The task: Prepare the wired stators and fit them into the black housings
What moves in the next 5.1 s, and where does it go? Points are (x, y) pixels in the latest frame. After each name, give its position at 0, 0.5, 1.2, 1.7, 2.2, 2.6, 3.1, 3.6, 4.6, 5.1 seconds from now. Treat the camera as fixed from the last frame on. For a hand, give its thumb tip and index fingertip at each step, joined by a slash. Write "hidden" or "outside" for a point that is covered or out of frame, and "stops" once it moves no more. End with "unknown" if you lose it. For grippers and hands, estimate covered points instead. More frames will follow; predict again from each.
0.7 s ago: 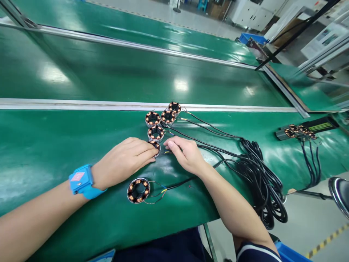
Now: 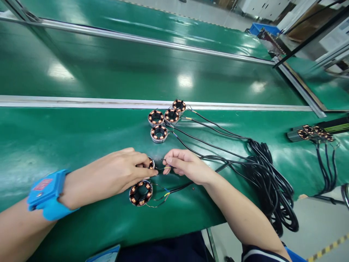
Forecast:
wired stator with copper coils: (159, 133) (154, 141) (149, 145) (147, 148) (144, 150) stops
wired stator with copper coils: (156, 118) (156, 118) (156, 118) (156, 118) (155, 125) (152, 130) (150, 133) (147, 134) stops
wired stator with copper coils: (172, 116) (172, 116) (172, 116) (172, 116) (172, 116) (172, 116) (172, 116) (171, 118) (163, 126) (163, 126)
wired stator with copper coils: (179, 107) (179, 107) (179, 107) (179, 107) (179, 107) (179, 107) (179, 107) (179, 107) (176, 110) (169, 115)
left hand: (145, 172)/(158, 177) (153, 147)/(152, 144) (148, 154)/(148, 152) (144, 157)/(142, 154) (155, 132)/(155, 132) (149, 135)/(150, 137) (148, 137)/(148, 139) (170, 124)/(175, 125) (174, 111)/(173, 112) (167, 124)/(167, 119)
right hand: (164, 161)/(166, 166) (170, 136)/(163, 142) (166, 156)/(159, 148) (170, 145)/(166, 148) (166, 126)/(164, 135) (169, 127)/(171, 133) (171, 129)/(169, 133) (183, 112)/(180, 125) (195, 94)/(190, 110) (215, 105)/(206, 103)

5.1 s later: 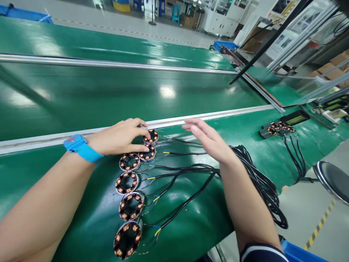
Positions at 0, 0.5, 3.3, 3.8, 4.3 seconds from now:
black cylindrical housing: hidden hidden outside outside (82, 250)
left hand: (150, 148)/(149, 141) (144, 141)/(151, 131) unknown
right hand: (189, 126)/(183, 122) (249, 192)/(253, 162) outside outside (95, 208)/(108, 199)

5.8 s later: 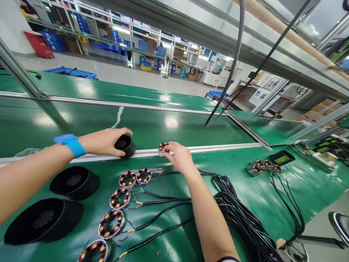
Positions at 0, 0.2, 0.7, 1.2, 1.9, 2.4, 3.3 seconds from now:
wired stator with copper coils: (144, 176) (144, 176) (144, 176) (144, 176) (145, 177) (166, 151) (158, 163)
wired stator with copper coils: (164, 148) (175, 140) (167, 150) (163, 151) (195, 151) stops
black cylindrical housing: (125, 146) (158, 148) (164, 153) (163, 154) (192, 157) stops
black cylindrical housing: (75, 183) (75, 183) hidden hidden (74, 185) (152, 164) (151, 171)
left hand: (126, 152)/(132, 136) (155, 155)/(159, 139) (164, 163)/(164, 148) (161, 162)/(163, 144) (88, 184)/(101, 163) (160, 167)/(160, 151) (155, 177)/(157, 158)
right hand: (162, 154)/(162, 151) (174, 145)/(174, 141) (165, 152)/(164, 149) (161, 154)/(164, 146) (149, 187)/(142, 175) (163, 157)/(165, 156) (155, 178)/(159, 156)

